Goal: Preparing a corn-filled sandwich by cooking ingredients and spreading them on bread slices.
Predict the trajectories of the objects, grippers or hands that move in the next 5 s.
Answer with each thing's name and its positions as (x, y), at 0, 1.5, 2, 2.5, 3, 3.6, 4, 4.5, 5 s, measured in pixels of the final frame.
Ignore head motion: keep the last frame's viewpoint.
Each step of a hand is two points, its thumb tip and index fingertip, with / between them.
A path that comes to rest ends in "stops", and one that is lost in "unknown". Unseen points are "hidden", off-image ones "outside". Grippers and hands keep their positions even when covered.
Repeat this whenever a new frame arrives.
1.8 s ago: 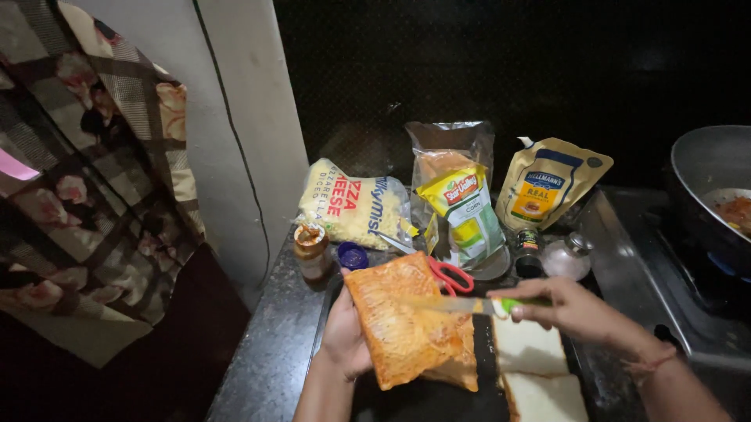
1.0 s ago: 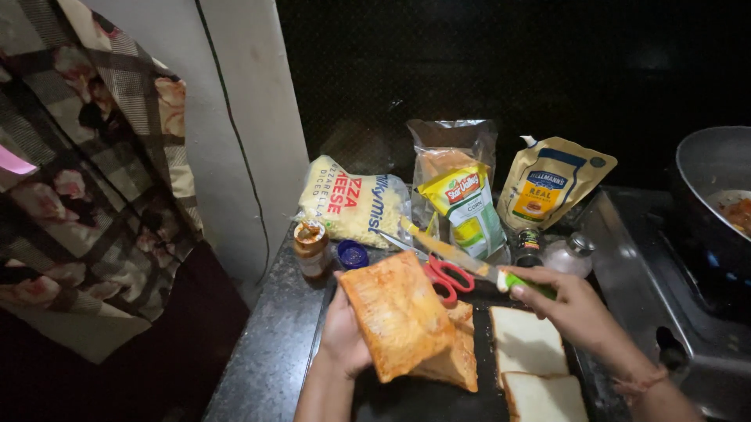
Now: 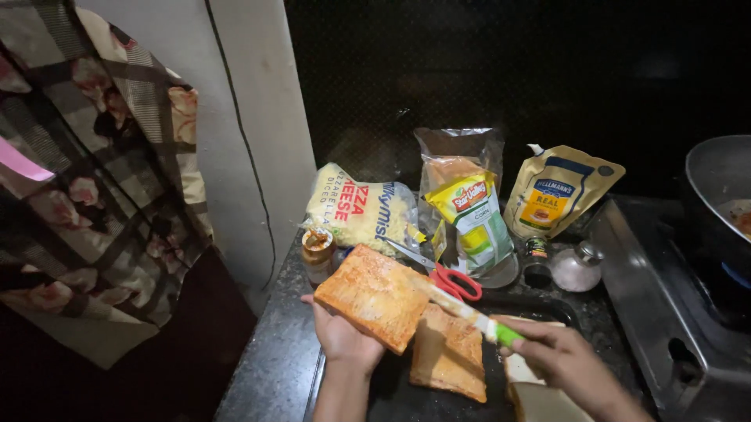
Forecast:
sauce-covered bread slice: (373, 297) (373, 291) (360, 291) (391, 298) (420, 332) (403, 306) (369, 297) (378, 301) (382, 301)
green-handled knife: (481, 322) (446, 335) (490, 342) (472, 351) (489, 298) (459, 308) (448, 345) (441, 346) (460, 351)
left hand: (302, 293)/(357, 261) (319, 295)/(358, 259) (312, 290)/(343, 258) (334, 284)/(382, 262) (358, 282)/(426, 280) (345, 281)/(406, 261) (317, 291)/(354, 259) (336, 295)/(365, 266) (329, 296)/(364, 269)
right hand: (506, 342)/(493, 322) (488, 357)/(466, 332) (531, 368)/(513, 356) (520, 353)/(506, 335) (533, 315)/(517, 293) (491, 337)/(478, 316) (494, 387)/(467, 350) (487, 369)/(468, 350) (523, 370)/(501, 336)

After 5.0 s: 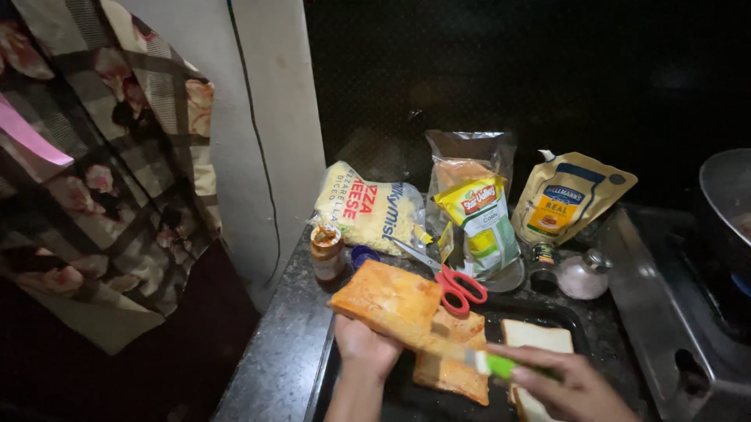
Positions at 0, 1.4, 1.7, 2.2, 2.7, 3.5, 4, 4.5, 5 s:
sauce-covered bread slice: (387, 301) (413, 345) (369, 336) (373, 336) (379, 340) stops
green-handled knife: (464, 355) (499, 286) (520, 300) (535, 334) (534, 341) (492, 321) (488, 318) (438, 296) (418, 310)
left hand: (335, 294)/(371, 269) (360, 287)/(421, 299) (328, 282)/(378, 304) (352, 264)/(348, 297) (362, 266)/(361, 278) (503, 331)/(513, 343) (494, 332)/(513, 337) (449, 298)/(464, 305) (422, 315)/(433, 329)
right hand: (527, 377)/(505, 343) (530, 322)/(522, 302) (546, 331)/(541, 308) (559, 364)/(555, 345) (555, 374)/(555, 362) (507, 354)/(496, 367) (501, 345)/(485, 365) (503, 352)/(485, 382) (524, 347)/(498, 352)

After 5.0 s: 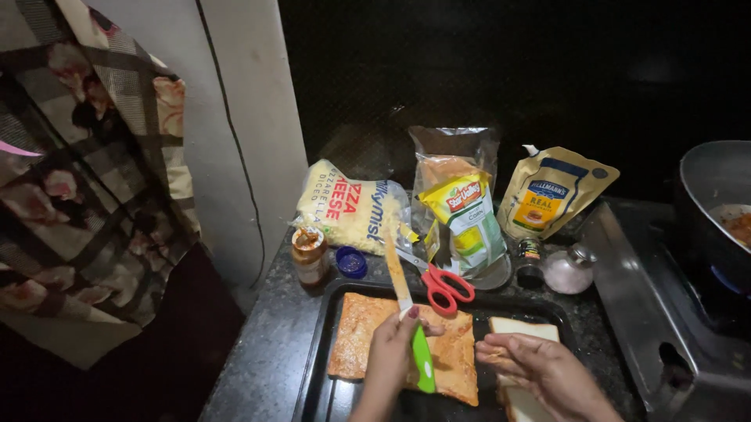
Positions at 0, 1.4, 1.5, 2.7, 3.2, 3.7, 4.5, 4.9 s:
green-handled knife: (406, 305) (430, 314) (430, 314) (429, 317) (427, 316) (431, 316) (504, 293) (517, 315)
left hand: (410, 310)/(422, 323) (445, 330)/(454, 339) (445, 330)/(454, 339) (446, 331)/(454, 335) (442, 331)/(452, 336) (451, 335)/(456, 342) (398, 296)/(406, 293) (358, 279)/(372, 277)
right hand: (513, 338)/(487, 343) (534, 336)/(525, 342) (541, 335)/(523, 338) (539, 313)/(536, 312) (544, 309)/(543, 308) (557, 309)/(552, 299) (512, 317)/(510, 320) (539, 323)/(533, 330)

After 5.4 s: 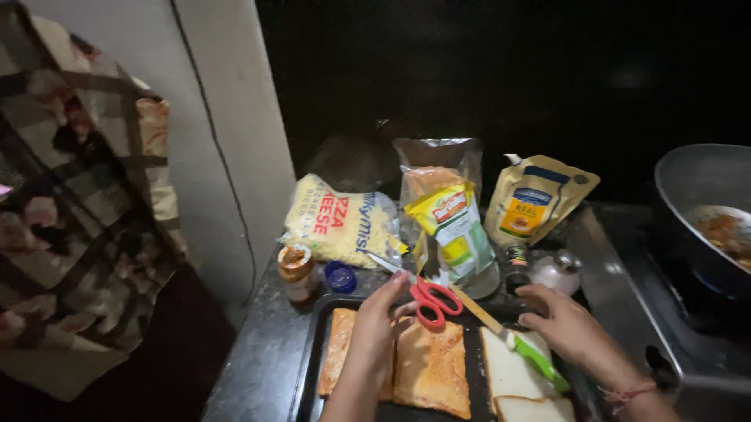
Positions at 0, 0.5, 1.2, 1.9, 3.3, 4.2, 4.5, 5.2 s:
red-handled scissors: (417, 284) (417, 284) (417, 284) (417, 284) (417, 284) (413, 285) (413, 280) (393, 239)
left hand: (394, 284)/(407, 280) (581, 311)/(587, 308) outside outside (652, 334)/(662, 355) (371, 280)/(396, 287) (361, 276)/(385, 284) (354, 283)/(379, 292)
right hand: (522, 318)/(524, 292) (635, 352)/(637, 330) outside outside (734, 399)/outside (434, 304)/(439, 300) (416, 294)/(431, 295) (387, 255)/(402, 258)

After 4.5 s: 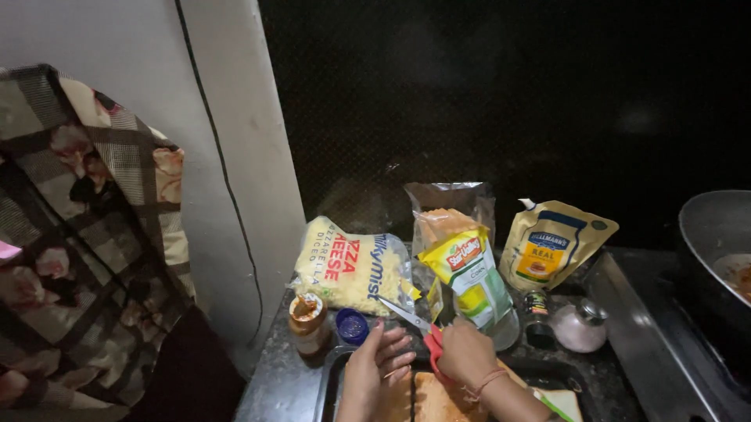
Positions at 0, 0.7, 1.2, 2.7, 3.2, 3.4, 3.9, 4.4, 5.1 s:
green-handled knife: (541, 397) hidden hidden (487, 359) (458, 374) (461, 378) (450, 384) (431, 374) (422, 371)
red-handled scissors: (429, 331) (406, 285) (406, 292) stops
left hand: (376, 328)/(400, 334) (369, 334)/(394, 342) (367, 352)/(390, 358) (403, 373)/(424, 382) (474, 421)/(477, 419) outside outside (420, 393)/outside (409, 387)/(415, 420)
right hand: (432, 344)/(448, 346) (400, 301)/(415, 303) (449, 344)/(444, 332) (496, 375)/(492, 371) (464, 369)/(456, 373) (466, 372)/(457, 377) (490, 366)/(498, 369) (495, 365)/(495, 355) (493, 361)/(492, 335)

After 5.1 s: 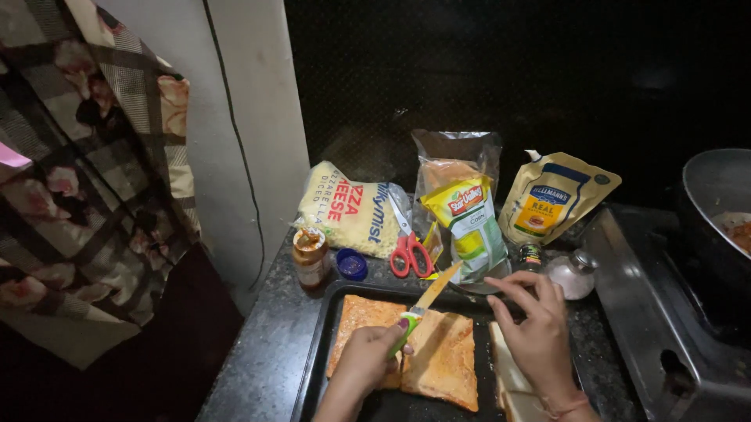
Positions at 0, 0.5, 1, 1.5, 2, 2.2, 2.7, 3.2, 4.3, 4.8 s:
green-handled knife: (418, 311) (456, 313) (500, 312) (504, 323) (506, 336) stops
portion of cooked corn filling: (740, 237) (740, 237) (740, 237) (740, 237) (740, 237) (740, 237) (740, 237) (740, 237) outside outside
left hand: (405, 324)/(408, 354) (461, 353)/(472, 355) (384, 317)/(392, 324) (376, 313)/(384, 315) (372, 305)/(379, 306) (382, 303)/(387, 304) (467, 265)/(470, 261) (636, 240)/(624, 237) (630, 226)/(615, 233) (507, 227)/(495, 227)
right hand: (488, 302)/(490, 278) (472, 320)/(459, 322) (512, 317)/(502, 319) (514, 329)/(514, 321) (519, 302)/(520, 283) (526, 296)/(530, 271) (726, 262)/(719, 231) outside outside outside

